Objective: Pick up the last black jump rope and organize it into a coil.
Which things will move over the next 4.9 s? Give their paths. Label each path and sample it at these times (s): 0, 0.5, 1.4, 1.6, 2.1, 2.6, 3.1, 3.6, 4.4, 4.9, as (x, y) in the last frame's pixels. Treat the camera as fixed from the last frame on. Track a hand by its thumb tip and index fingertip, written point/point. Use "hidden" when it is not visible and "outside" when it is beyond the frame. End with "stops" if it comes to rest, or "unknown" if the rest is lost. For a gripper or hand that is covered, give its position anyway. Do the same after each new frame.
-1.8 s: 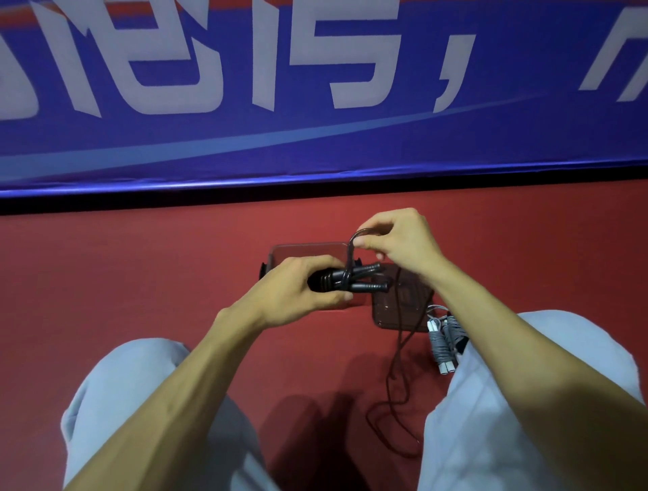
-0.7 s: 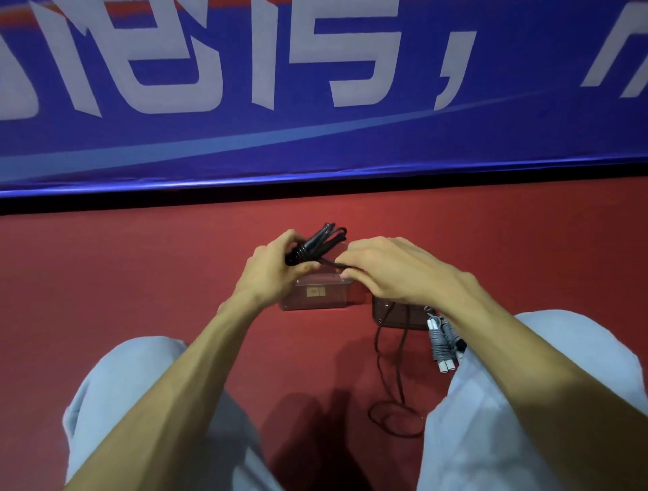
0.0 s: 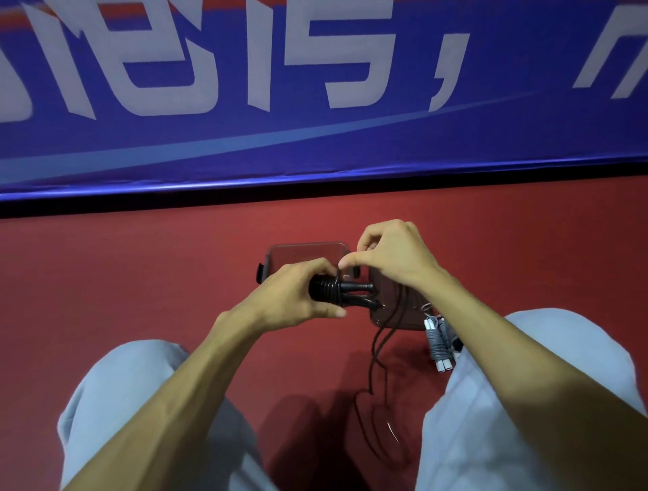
black jump rope: (334, 291) (333, 256) (308, 252) (331, 279) (333, 271) (312, 240) (311, 246) (317, 274) (335, 257) (293, 251)
left hand: (346, 311)/(338, 283) (340, 266)/(338, 251) (315, 265)/(305, 243) (335, 292)/(333, 268) (356, 288)/(337, 265) (320, 234)/(323, 216) (326, 247)/(312, 242) (330, 291)/(330, 276) (350, 266)/(349, 253) (297, 222)/(302, 223)
right hand: (334, 263)/(360, 258) (348, 231)/(348, 255) (339, 263)/(333, 271) (341, 251)/(337, 252) (341, 235)/(356, 242) (345, 243)/(338, 251) (355, 267)/(354, 266) (341, 269)/(326, 271) (344, 229)/(347, 250) (336, 268)/(349, 281)

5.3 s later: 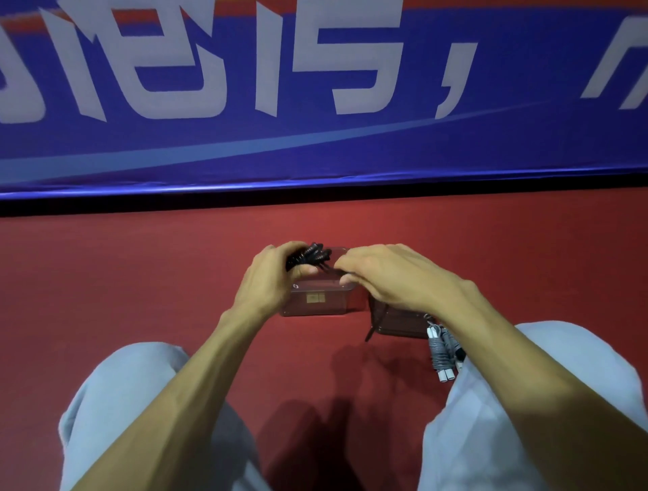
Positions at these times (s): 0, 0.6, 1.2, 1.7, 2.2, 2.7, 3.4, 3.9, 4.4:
black jump rope: (308, 257) (342, 298) (324, 274) (289, 263) (321, 295) (339, 307) (314, 271) (313, 272) (322, 277)
left hand: (317, 265)/(311, 246) (361, 306)/(351, 310) (330, 246)/(344, 237) (292, 231)/(291, 236) (334, 270)/(330, 288) (358, 316)/(354, 313) (317, 245)/(331, 225) (317, 238)/(335, 244) (328, 242)/(346, 259)
right hand: (337, 276)/(345, 278) (335, 267)/(349, 263) (345, 271)/(343, 279) (352, 274)/(350, 283) (330, 282)/(322, 282) (329, 277)/(330, 264) (344, 246)/(340, 270) (356, 220)/(343, 193) (364, 212)/(354, 200)

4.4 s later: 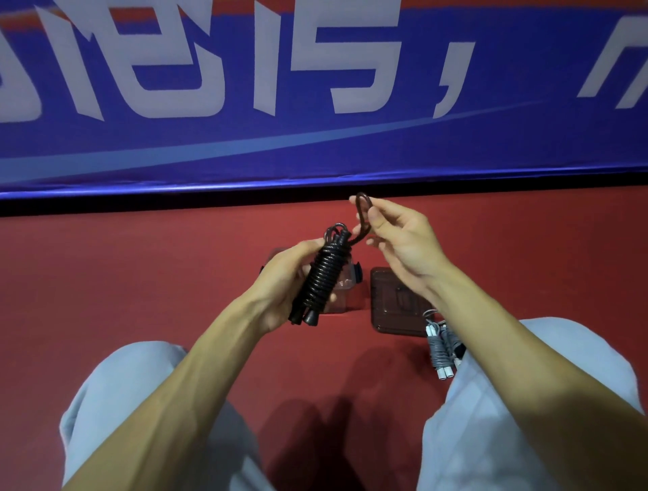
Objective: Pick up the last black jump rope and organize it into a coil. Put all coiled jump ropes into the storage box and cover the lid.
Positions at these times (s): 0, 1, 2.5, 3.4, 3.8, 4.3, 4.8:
black jump rope: (322, 275) (322, 274) (327, 279) (356, 294) (393, 288) (406, 306) (382, 297)
left hand: (329, 241)/(346, 257) (326, 246)/(335, 227) (338, 292)/(334, 244) (364, 305)/(359, 274) (403, 291)/(389, 281) (413, 300)/(407, 308) (386, 294)/(383, 298)
right hand: (364, 210)/(354, 199) (342, 242)/(345, 240) (339, 260)/(341, 268) (370, 236)/(370, 238) (432, 259)/(424, 253) (441, 332)/(454, 328) (435, 326)/(451, 324)

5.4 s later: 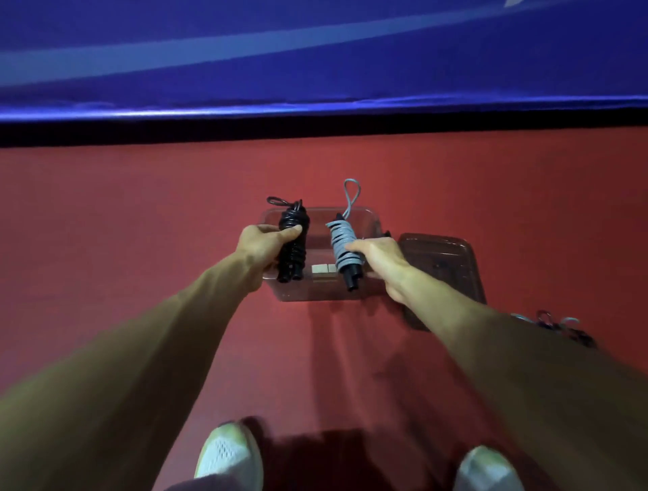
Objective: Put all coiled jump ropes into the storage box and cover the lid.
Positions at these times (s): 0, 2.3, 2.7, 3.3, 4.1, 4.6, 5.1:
black jump rope: (293, 241) (305, 264) stops
gray jump rope with black handles: (345, 248) (318, 263) stops
black jump rope: hidden (539, 349) (456, 328) (415, 310) (307, 247) (327, 259) (327, 259)
gray jump rope with white handles: hidden outside outside (540, 343) (353, 238) (346, 249) hidden
left hand: (302, 231)/(295, 235) (498, 342)/(508, 335) (483, 322)/(483, 324) (434, 302)/(430, 304) (318, 232)/(312, 241) (320, 250)/(324, 252) (388, 240)/(402, 236)
right hand: (342, 246)/(345, 252) (542, 350)/(548, 356) (490, 339)/(481, 333) (501, 348)/(521, 349) (346, 243)/(353, 254) (350, 256)/(346, 259) (430, 248)/(417, 242)

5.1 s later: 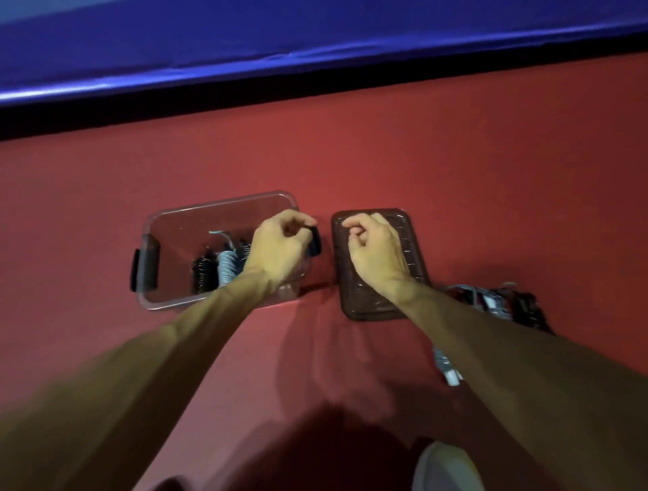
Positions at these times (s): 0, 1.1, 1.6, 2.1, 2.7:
gray jump rope with white handles: (446, 364) (396, 346) (368, 320) (351, 315) (210, 268)
gray jump rope with black handles: (507, 331) (507, 331) (470, 335) (443, 338) (303, 252)
left hand: (303, 233)/(317, 227) (395, 319)/(393, 321) (383, 306)/(368, 303) (367, 298)/(357, 299) (232, 256)/(229, 255)

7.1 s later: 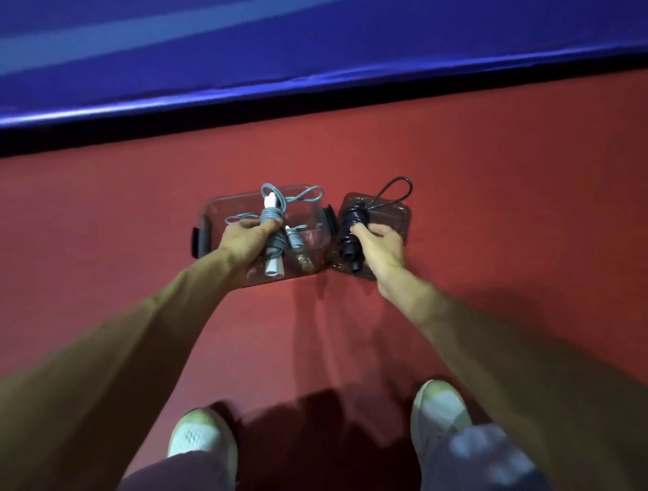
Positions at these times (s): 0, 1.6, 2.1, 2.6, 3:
black jump rope: (352, 236) (289, 231) stops
translucent brown box lid: (373, 233) (373, 233) (373, 233) (388, 199) (320, 137)
left hand: (283, 220)/(281, 222) (330, 219)/(341, 213) (364, 244)/(374, 243) (332, 217)/(339, 210) (271, 164)/(279, 175)
right hand: (349, 227)/(358, 225) (378, 225)/(377, 213) unknown

